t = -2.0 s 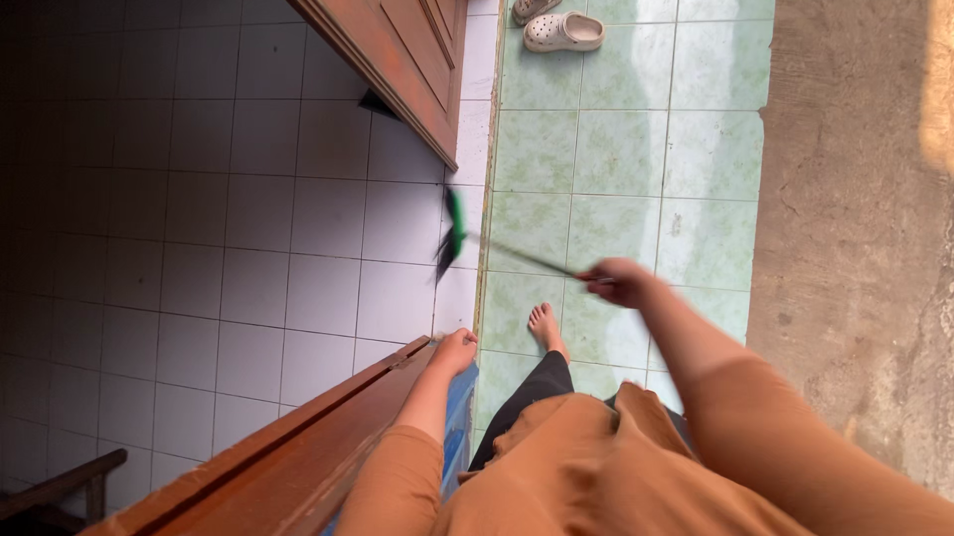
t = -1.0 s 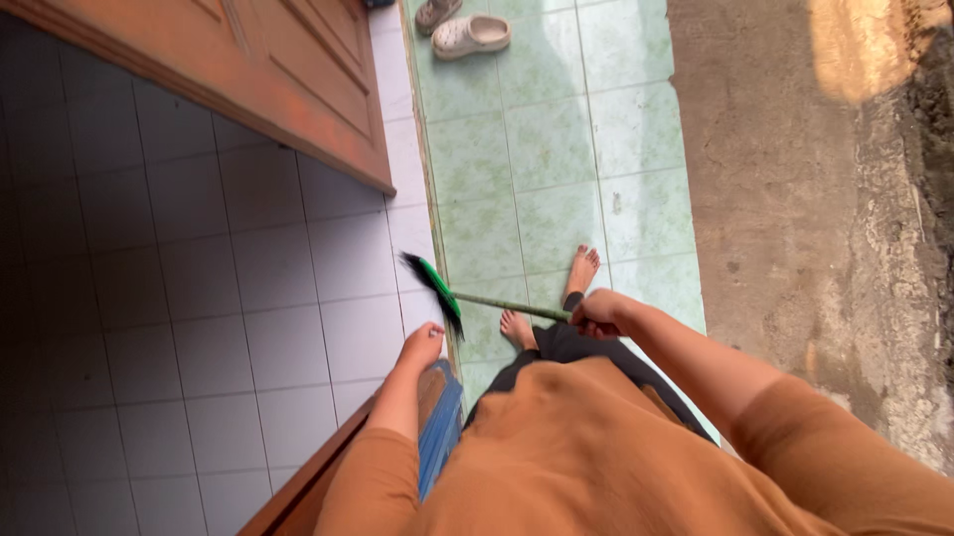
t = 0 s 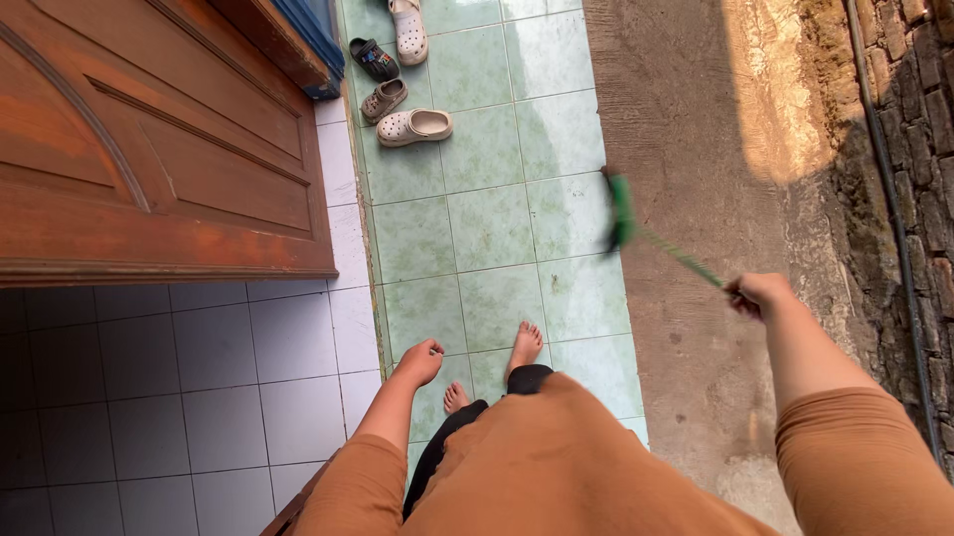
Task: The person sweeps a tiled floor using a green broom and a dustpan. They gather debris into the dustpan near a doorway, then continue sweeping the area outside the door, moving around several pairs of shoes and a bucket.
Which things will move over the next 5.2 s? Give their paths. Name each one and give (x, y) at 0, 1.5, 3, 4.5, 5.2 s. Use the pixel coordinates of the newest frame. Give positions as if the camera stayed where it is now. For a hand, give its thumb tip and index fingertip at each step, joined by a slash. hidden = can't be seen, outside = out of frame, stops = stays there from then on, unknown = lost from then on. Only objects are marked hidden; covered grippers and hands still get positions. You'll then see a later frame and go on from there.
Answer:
green broom: (656, 241) (608, 178) (322, 125) (687, 118) (388, 209)
left hand: (439, 355)/(439, 352) (403, 337)/(408, 335) (337, 247)/(340, 249) (408, 224)/(410, 224) (367, 269)/(370, 271)
right hand: (720, 287)/(718, 297) (641, 274)/(637, 278) (389, 131)/(394, 138) (676, 196)/(678, 210) (443, 251)/(444, 254)

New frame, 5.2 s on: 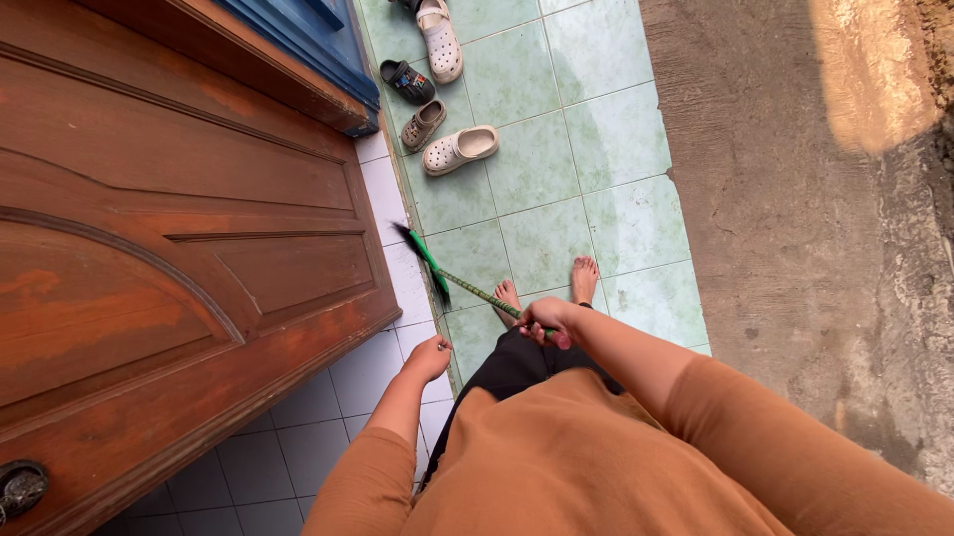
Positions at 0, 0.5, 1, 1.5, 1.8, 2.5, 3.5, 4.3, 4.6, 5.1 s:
green broom: (459, 283) (477, 291) (858, 280) (516, 384) (610, 353) (565, 176) (470, 145) (449, 130) (421, 57) outside
white clog: (461, 149) (461, 149) (461, 149) (461, 149) (461, 149) (461, 149) (383, 98) (402, 78) outside outside
white clog: (440, 42) (440, 42) (440, 42) (440, 42) (440, 42) (440, 42) (440, 42) (440, 42) outside outside
small brown clog: (423, 124) (423, 124) (423, 124) (423, 124) (423, 124) (423, 124) (423, 124) (413, 99) (394, 21) outside
small black clog with charms: (407, 82) (407, 82) (407, 82) (407, 82) (407, 82) (407, 82) (407, 82) (407, 82) outside outside
left hand: (447, 351)/(449, 348) (440, 344)/(442, 339) (497, 401)/(497, 396) (512, 428)/(509, 422) (503, 431)/(502, 425) (456, 339)/(456, 337) (408, 259)/(411, 260) (404, 254)/(408, 253) (389, 205)/(392, 206) (371, 19)/(376, 23)
right hand: (521, 321)/(522, 326) (525, 323)/(523, 326) (798, 331)/(795, 338) (578, 409)/(587, 414) (702, 381)/(697, 392) (629, 232)/(630, 240) (529, 216)/(534, 220) (506, 207)/(505, 198) (471, 125)/(472, 106) outside

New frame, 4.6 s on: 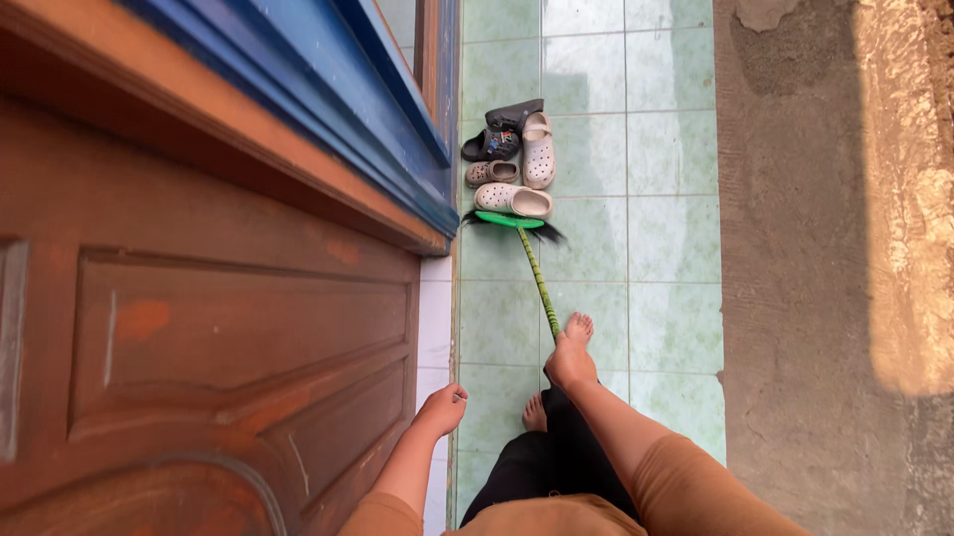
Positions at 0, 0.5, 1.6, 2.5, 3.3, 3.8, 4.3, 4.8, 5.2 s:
green broom: (532, 264) (554, 73) outside outside outside outside outside outside outside
white clog: (513, 199) (530, 45) outside outside outside outside stops
white clog: (538, 150) outside outside outside outside stops
small brown clog: (490, 173) (499, 55) outside outside outside stops
small black clog with charms: (490, 144) (486, 15) outside outside outside outside outside stops
black clog: (514, 115) outside outside outside outside stops
left hand: (463, 399)/(464, 396) (499, 225)/(500, 225) outside outside outside outside outside outside outside
right hand: (565, 343)/(570, 322) (584, 150)/(584, 147) outside outside outside outside outside outside outside

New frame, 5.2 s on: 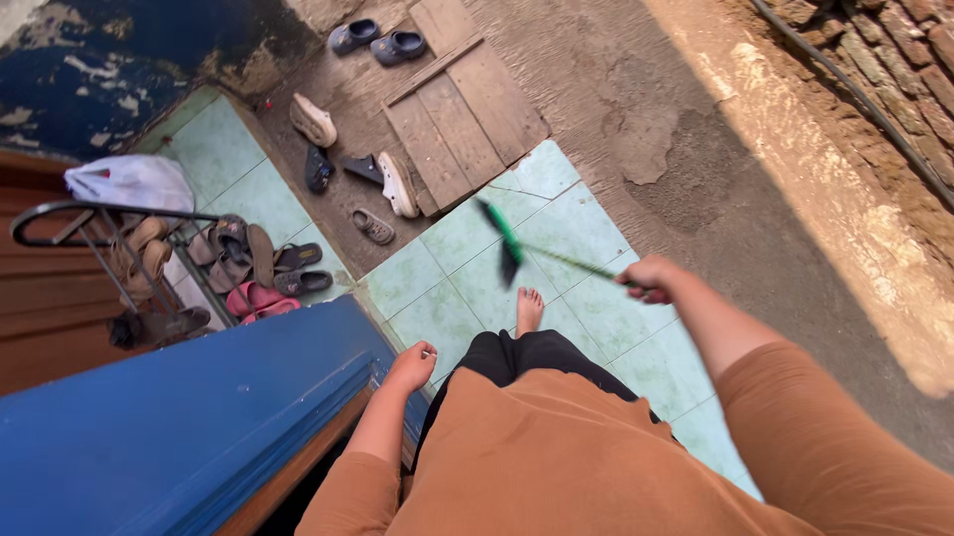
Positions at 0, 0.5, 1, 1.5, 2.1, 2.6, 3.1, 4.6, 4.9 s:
green broom: (549, 255) (739, 252) (484, 412) (549, 273) (501, 363) (644, 310) (715, 391) outside (889, 498)
left hand: (432, 355)/(433, 351) (507, 269)/(507, 266) (549, 177)/(550, 178) (510, 146)/(511, 148) (525, 178)/(527, 181) (629, 184)/(626, 186) (701, 247)/(696, 247) (820, 392)/(809, 386) (915, 451)/(899, 438)
right hand: (614, 280)/(618, 288) (740, 322)/(737, 332) (457, 436)/(447, 438) (546, 219)/(542, 220) (421, 358)/(415, 348) (602, 243)/(602, 244) (594, 347)/(590, 349) (636, 498)/(635, 512) (828, 460)/(823, 467)

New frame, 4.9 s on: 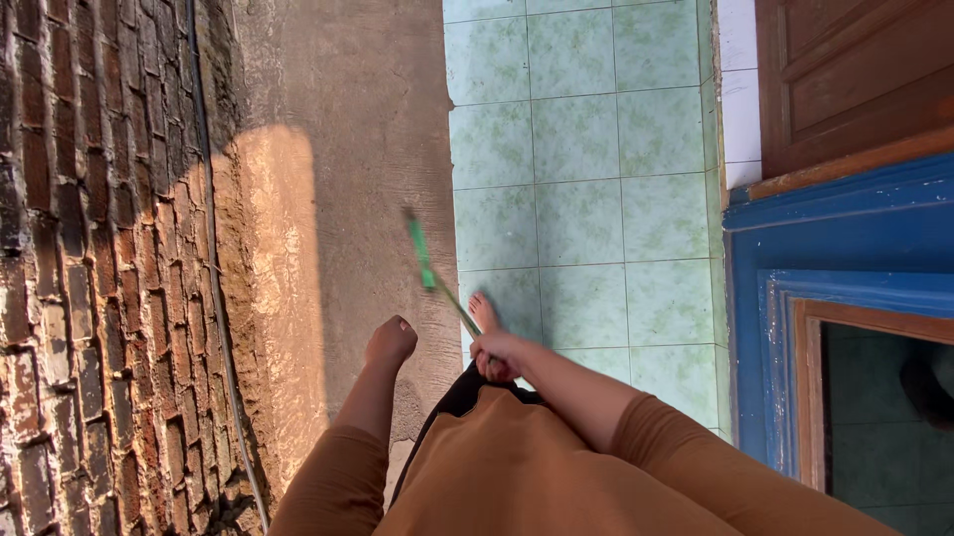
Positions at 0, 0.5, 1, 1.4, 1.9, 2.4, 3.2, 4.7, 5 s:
green broom: (444, 290) (601, 162) (584, 167) (369, 64) (672, 36) outside outside outside outside
left hand: (405, 328)/(406, 328) (394, 271)/(395, 274) (384, 234)/(384, 241) (426, 154)/(425, 161) (419, 100)/(419, 109) (375, 20)/(376, 32) outside outside outside
right hand: (474, 355)/(483, 360) (600, 267)/(603, 273) (514, 221)/(512, 224) (486, 119)/(494, 119) (637, 94)/(637, 102) (431, 22)/(435, 22) outside outside outside

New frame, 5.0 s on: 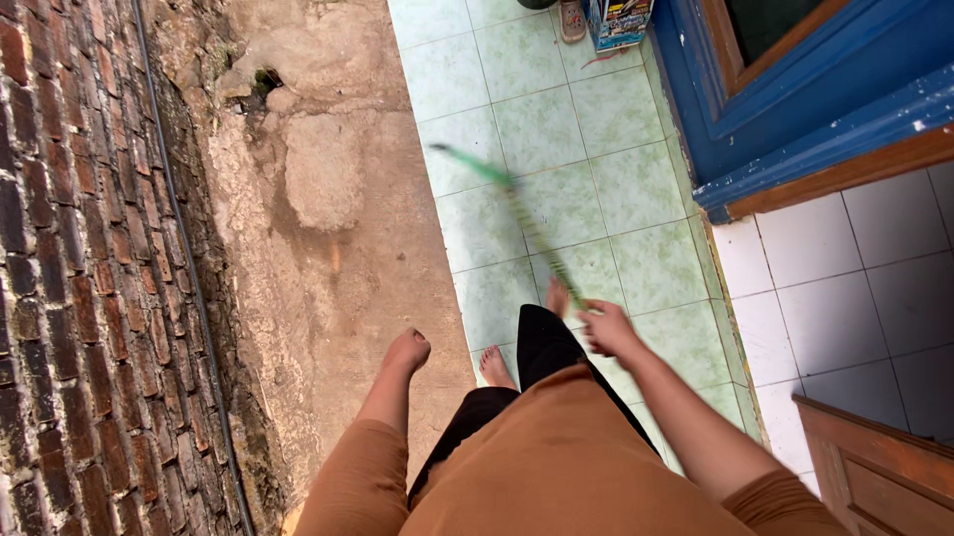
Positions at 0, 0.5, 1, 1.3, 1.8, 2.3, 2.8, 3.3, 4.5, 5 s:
green broom: (526, 223) (583, 207) (464, 160) (662, 104) (390, 88) (614, 7) outside outside (393, 116) (603, 157)
left hand: (419, 341)/(420, 339) (437, 320)/(435, 322) (459, 238)/(435, 228) (448, 219)/(432, 214) (369, 157)/(358, 156) (371, 100)/(363, 99) (367, 86)/(356, 91) outside outside (581, 8)/(591, 18)
right hand: (581, 314)/(584, 307) (545, 304)/(551, 301) (561, 226)/(563, 217) (646, 171)/(649, 162) (437, 124)/(445, 130) (585, 92)/(588, 85) (385, 67)/(385, 57) outside (375, 142)/(368, 141) (511, 140)/(513, 132)

